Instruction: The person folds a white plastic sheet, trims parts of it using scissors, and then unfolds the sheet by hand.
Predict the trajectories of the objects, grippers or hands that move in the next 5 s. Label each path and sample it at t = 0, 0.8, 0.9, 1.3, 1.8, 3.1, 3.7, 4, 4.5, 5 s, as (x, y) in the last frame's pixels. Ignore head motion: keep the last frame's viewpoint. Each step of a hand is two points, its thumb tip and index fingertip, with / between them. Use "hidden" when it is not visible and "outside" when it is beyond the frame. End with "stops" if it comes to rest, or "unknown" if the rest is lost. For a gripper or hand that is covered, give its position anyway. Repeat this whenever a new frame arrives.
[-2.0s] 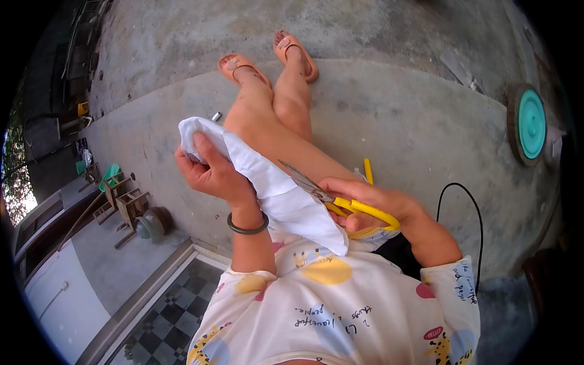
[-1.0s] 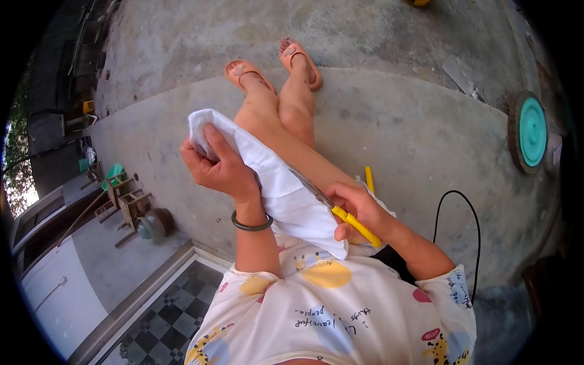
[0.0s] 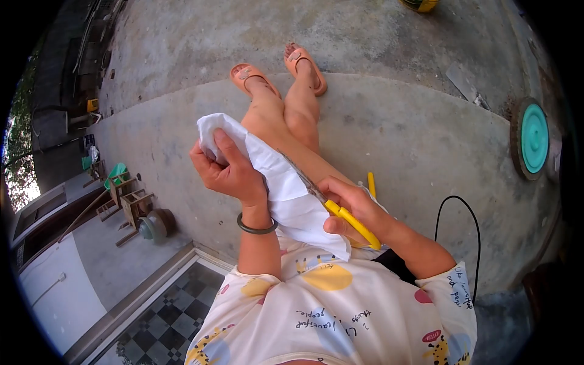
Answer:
yellow-handled scissors: (328, 203) (325, 192) (324, 191) (326, 191) (324, 188) (314, 170) (312, 166) (310, 165) (308, 161) (308, 160)
left hand: (217, 132)/(214, 135) (219, 133)/(217, 136) (217, 133)/(216, 136) (215, 134)/(216, 137) (216, 134)/(215, 137) (218, 136)/(218, 138) (220, 138)/(221, 139) (220, 137)/(220, 137) (221, 141)/(224, 138) (232, 136)/(237, 145)
right hand: (314, 229)/(316, 202) (313, 219)/(315, 192) (312, 217)/(313, 193) (315, 225)/(312, 187) (314, 224)/(314, 187) (303, 203)/(304, 170) (302, 201)/(302, 168) (301, 198)/(302, 167) (301, 194)/(298, 165) (303, 194)/(300, 165)

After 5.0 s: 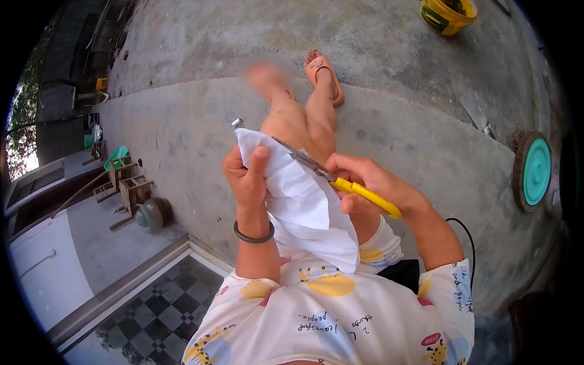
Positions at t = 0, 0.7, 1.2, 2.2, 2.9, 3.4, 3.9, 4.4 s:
white plastic sheet: (299, 199) (299, 202) (299, 203) (303, 207) (305, 208) (305, 210) (303, 214) (288, 207)
yellow-handled scissors: (336, 181) (335, 186) (336, 191) (344, 189) (336, 185) (336, 182) (342, 175) (369, 183)
left hand: (261, 146)/(263, 154) (280, 156)/(273, 159) (275, 155)/(267, 159) (291, 167)/(282, 157) (298, 170)/(287, 168) (306, 178)/(296, 173) (304, 180)/(296, 174) (257, 152)/(258, 150)
right hand: (329, 215)/(326, 184) (330, 223)/(320, 185) (333, 220)/(323, 195) (343, 223)/(337, 198) (349, 212)/(332, 194) (340, 209)/(327, 189) (342, 197)/(328, 183) (342, 211)/(356, 167)

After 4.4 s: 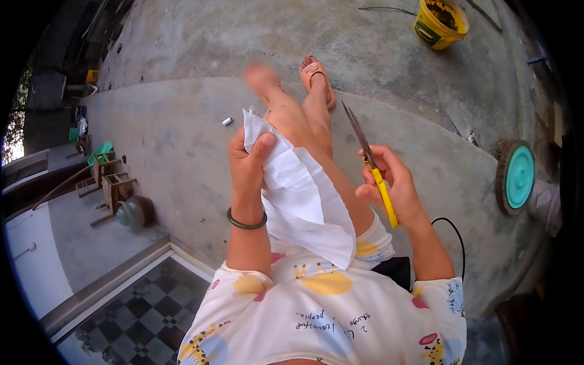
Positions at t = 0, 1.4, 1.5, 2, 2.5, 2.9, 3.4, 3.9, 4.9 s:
white plastic sheet: (297, 190) (297, 209) (296, 209) (298, 208) (299, 209) (300, 206) (300, 208) (251, 199) (135, 264)
yellow-handled scissors: (374, 168) (346, 212) (344, 210) (345, 208) (342, 206) (342, 205) (365, 203) (393, 208) (281, 323)
left hand: (271, 133)/(270, 133) (249, 143)/(258, 140) (249, 144)/(259, 140) (250, 146)/(260, 139) (254, 147)/(262, 142) (250, 143)/(262, 138) (252, 146)/(263, 139) (151, 156)/(166, 153) (68, 264)/(70, 252)
right hand: (350, 193)/(361, 154) (327, 239)/(351, 193) (325, 238)/(348, 190) (326, 236)/(347, 185) (322, 233)/(345, 186) (321, 232)/(345, 189) (333, 230)/(363, 179) (370, 216)/(392, 187) (236, 325)/(217, 311)

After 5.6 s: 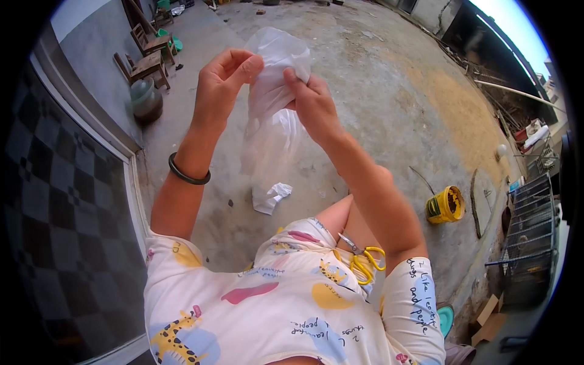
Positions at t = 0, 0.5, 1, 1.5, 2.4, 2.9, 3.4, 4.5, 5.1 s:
white plastic sheet: (274, 100) (284, 102) (278, 130) (290, 119) (269, 64) (278, 107) (283, 139) (349, 162) (396, 180)
yellow-handled scissors: (360, 255) (360, 255) (360, 255) (360, 255) (360, 255) (360, 255) (360, 254) (393, 214) (414, 191)
left hand: (256, 60)/(257, 60) (286, 96)/(274, 81) (257, 79)/(260, 88) (271, 71)/(263, 80) (204, 4)/(205, 3) (261, 27)/(256, 27) (262, 5)/(256, 21) (369, 83)/(350, 84) (371, 134)/(381, 127)
right hand: (286, 69)/(271, 77) (309, 50)/(294, 52) (296, 61)/(292, 64) (307, 38)/(299, 42) outside (340, 32)/(339, 30) (358, 251)/(365, 234) (415, 251)/(359, 199) (439, 208)/(360, 176)

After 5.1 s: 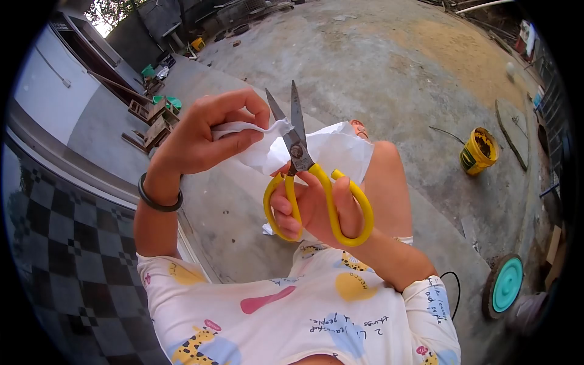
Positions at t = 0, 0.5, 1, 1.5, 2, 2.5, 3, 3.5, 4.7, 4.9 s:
white plastic sheet: (306, 160) (315, 162) (294, 170) (318, 159) (409, 176) (404, 205) (412, 206) (419, 213) (400, 207) (399, 209)
yellow-handled scissors: (305, 166) (319, 172) (335, 169) (401, 161) (455, 198) (457, 241) (441, 253) (468, 251) (464, 212) (465, 215)
left hand: (253, 135)/(258, 125) (254, 138)/(264, 133) (251, 124)/(259, 118) (277, 65)/(291, 47) (425, 65)/(428, 61) (417, 225)/(410, 220) (435, 217)/(432, 211) (432, 226)/(437, 214) (427, 229)/(425, 224) (422, 232)/(418, 231)
right hand: (354, 169)/(269, 171) (358, 202)/(285, 170) (354, 202)/(305, 171) (381, 173)/(394, 149) (434, 209)/(446, 189) (436, 247)/(448, 227) (422, 257)/(436, 235) (448, 256)/(464, 237) (444, 216)/(455, 200) (446, 218)/(456, 204)

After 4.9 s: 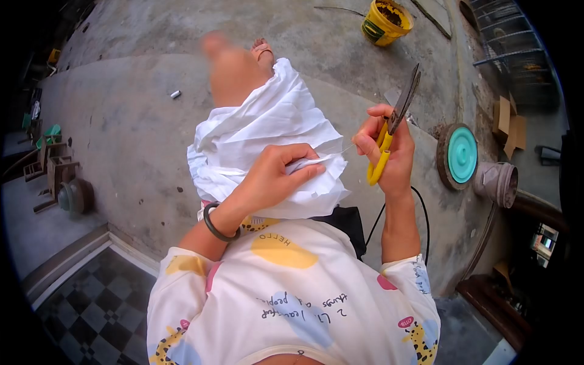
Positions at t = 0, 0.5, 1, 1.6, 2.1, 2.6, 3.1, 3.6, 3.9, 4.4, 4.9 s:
white plastic sheet: (269, 146) (273, 145) (271, 146) (265, 146) (269, 140) (274, 135) (278, 140) stops
yellow-handled scissors: (390, 130) (407, 131) (409, 127) (408, 113) (382, 101) (355, 175) (344, 195) (344, 192) (345, 198) (341, 197) (337, 195)
left hand: (319, 170)/(315, 165) (314, 177)/(309, 169) (327, 179)/(320, 159) (293, 179)/(299, 170) (298, 155)/(297, 155) (289, 150)/(291, 153) (303, 167)/(299, 166) (304, 167)/(301, 164) (302, 167)/(297, 164) (302, 171)/(298, 169) (304, 177)/(298, 174)
right hand: (355, 138)/(368, 112) (370, 138)/(386, 114) (373, 136)/(384, 111) (378, 123)/(384, 98) (360, 107)/(365, 93) (349, 222)/(340, 157) (342, 231)/(325, 184) (339, 225)/(324, 182) (342, 232)/(326, 191) (337, 229)/(321, 190) (332, 228)/(318, 189)

